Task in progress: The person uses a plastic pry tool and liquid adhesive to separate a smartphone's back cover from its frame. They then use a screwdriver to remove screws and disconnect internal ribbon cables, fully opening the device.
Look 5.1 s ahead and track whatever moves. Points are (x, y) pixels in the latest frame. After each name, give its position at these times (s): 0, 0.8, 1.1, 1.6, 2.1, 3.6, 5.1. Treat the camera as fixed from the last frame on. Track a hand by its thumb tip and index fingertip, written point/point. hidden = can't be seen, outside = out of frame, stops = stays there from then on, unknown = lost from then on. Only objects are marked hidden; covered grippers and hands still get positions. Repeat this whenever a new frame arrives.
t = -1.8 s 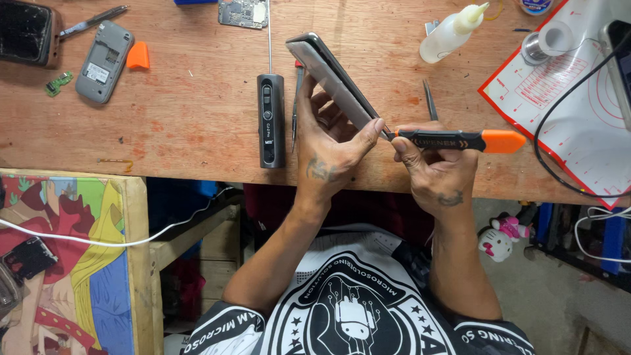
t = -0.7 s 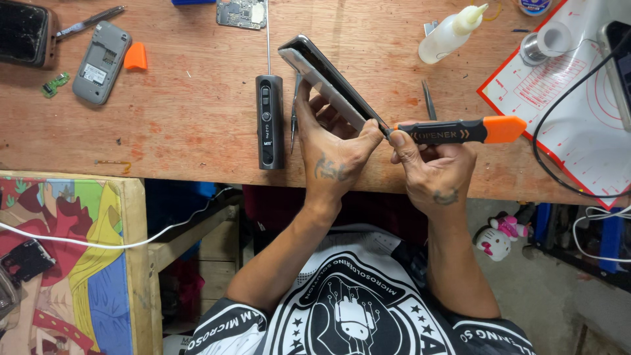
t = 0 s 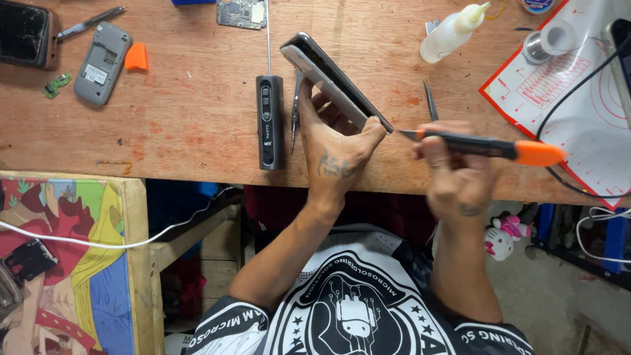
black and orange pry tool: (483, 147) (468, 94) (468, 94) (468, 94) (468, 94) (468, 94) (453, 152)
needle-tip squeeze bottle: (451, 34) (451, 34) (459, 50) (448, 171) (445, 175) (465, 49) (465, 49)
right hand: (427, 136)/(428, 134) (440, 77)/(493, 21) (433, 69)/(461, 21) (431, 186)/(439, 143) (431, 189)/(435, 149) (463, 95)/(509, 72) (393, 141)/(410, 131)

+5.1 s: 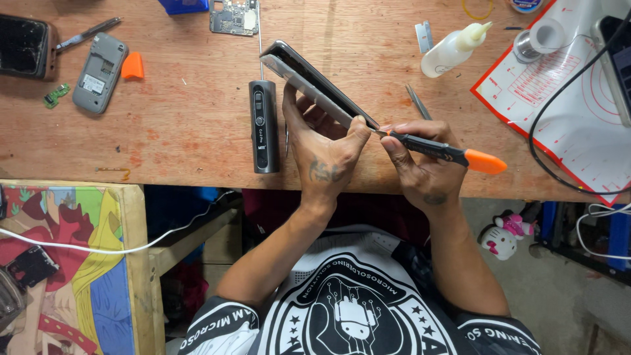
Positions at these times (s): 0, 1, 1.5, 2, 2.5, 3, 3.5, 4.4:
black and orange pry tool: (442, 151) (440, 136) (430, 149) (437, 134) (430, 140) (425, 153) (427, 136) (428, 134)
right hand: (385, 142)/(402, 132) (386, 132)/(392, 133) (380, 139)/(387, 131) (382, 131)/(386, 132) (378, 135)/(383, 130) (376, 141)/(385, 129) (375, 134)/(380, 127) (375, 134)/(379, 129)

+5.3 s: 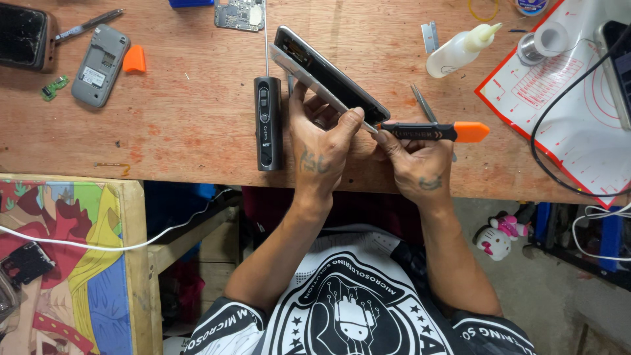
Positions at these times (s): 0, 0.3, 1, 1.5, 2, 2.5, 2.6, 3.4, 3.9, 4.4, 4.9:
black and orange pry tool: (432, 131) (435, 128) (431, 133) (413, 156) (431, 130) (432, 126) (431, 126) (436, 136) (425, 122) (396, 119) (396, 119)
left hand: (359, 110)/(316, 73) (359, 110)/(318, 72) (356, 110)/(319, 74) (352, 106)/(316, 76) (354, 111)/(322, 73) (356, 113)/(327, 77) (357, 113)/(326, 75) (355, 110)/(323, 74) (351, 106)/(317, 77) (355, 112)/(319, 82) (358, 112)/(327, 84)
right hand: (378, 131)/(380, 130) (380, 130)/(383, 129) (378, 131)/(379, 134) (372, 140)/(380, 132) (378, 131)/(377, 133) (384, 130)/(381, 131) (383, 130)/(381, 134) (386, 134)/(391, 130) (397, 157)/(420, 129) (427, 173)/(450, 151) (480, 222)/(514, 196)

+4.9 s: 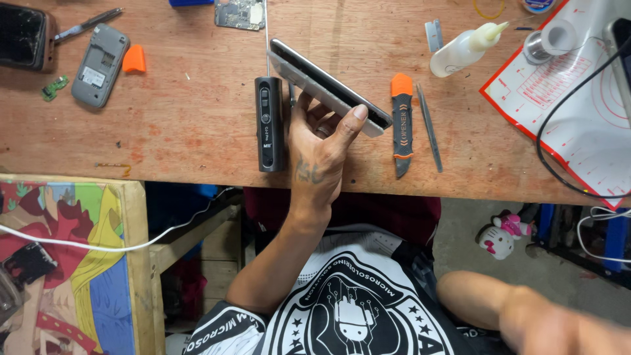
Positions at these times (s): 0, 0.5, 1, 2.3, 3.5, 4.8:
white smartphone: (329, 87) (338, 86) (372, 96) (363, 132) (364, 140) (357, 141)
black and orange pry tool: (402, 125) (402, 125) (402, 125) (402, 125) (402, 125) (461, 89)
left hand: (361, 112)/(330, 83) (367, 111)/(332, 81) (370, 177)/(353, 152) (407, 127)/(401, 81) (414, 92)/(392, 83) (378, 78)/(373, 84)
right hand: (485, 226)/(520, 200) (386, 129)/(392, 105) (432, 101)/(423, 88) (415, 109)/(411, 90) (411, 101)/(411, 84) (430, 117)/(445, 114)

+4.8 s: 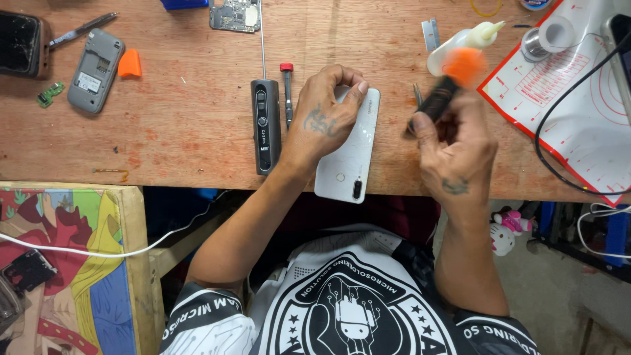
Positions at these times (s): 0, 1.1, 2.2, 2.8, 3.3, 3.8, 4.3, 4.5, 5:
black and orange pry tool: (444, 93) (434, 97) (428, 94) (435, 93) (442, 99) (420, 100) (437, 94) (428, 98) (445, 98)
left hand: (366, 81)/(362, 87) (368, 87)/(358, 87) (394, 147)/(354, 79) (392, 152)/(352, 74) (394, 150)/(355, 71) (395, 159)/(361, 71) stops
right hand: (419, 118)/(435, 115) (416, 98)/(414, 88) (412, 100)/(399, 99) (407, 103)/(401, 99) (408, 109)/(406, 98) (411, 104)/(399, 105) (409, 108)/(404, 106) (412, 105)/(401, 104) (406, 113)/(406, 103)

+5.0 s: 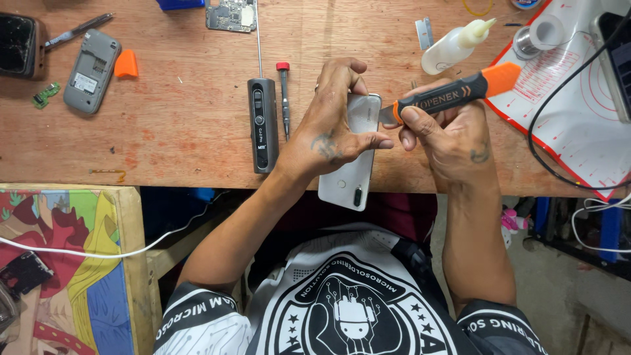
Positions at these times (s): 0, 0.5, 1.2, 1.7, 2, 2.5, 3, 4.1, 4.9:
white smartphone: (350, 152) (352, 151) (353, 150) (351, 144) (345, 139) (341, 135) stops
black and orange pry tool: (449, 95) (434, 95) (432, 98) (448, 99) (436, 120) (398, 122) stops
needle-tip squeeze bottle: (454, 47) (454, 47) (454, 47) (454, 47) (454, 47) (454, 47) (426, 123) (426, 143) (424, 151)
left hand: (398, 154)/(364, 67) (399, 154)/(365, 67) (403, 154)/(370, 82) (382, 85)/(362, 86) (364, 77)/(349, 79) (351, 68)/(345, 79) (367, 73)/(338, 81) (356, 66)/(346, 81) (353, 68)/(343, 79)
right hand: (409, 110)/(409, 100) (412, 105)/(402, 106) (415, 106)/(404, 112) (419, 103)/(416, 94) (416, 152)/(426, 114) (442, 87)/(492, 52) (415, 142)/(430, 91) (404, 164)/(418, 115) (410, 167)/(417, 124)

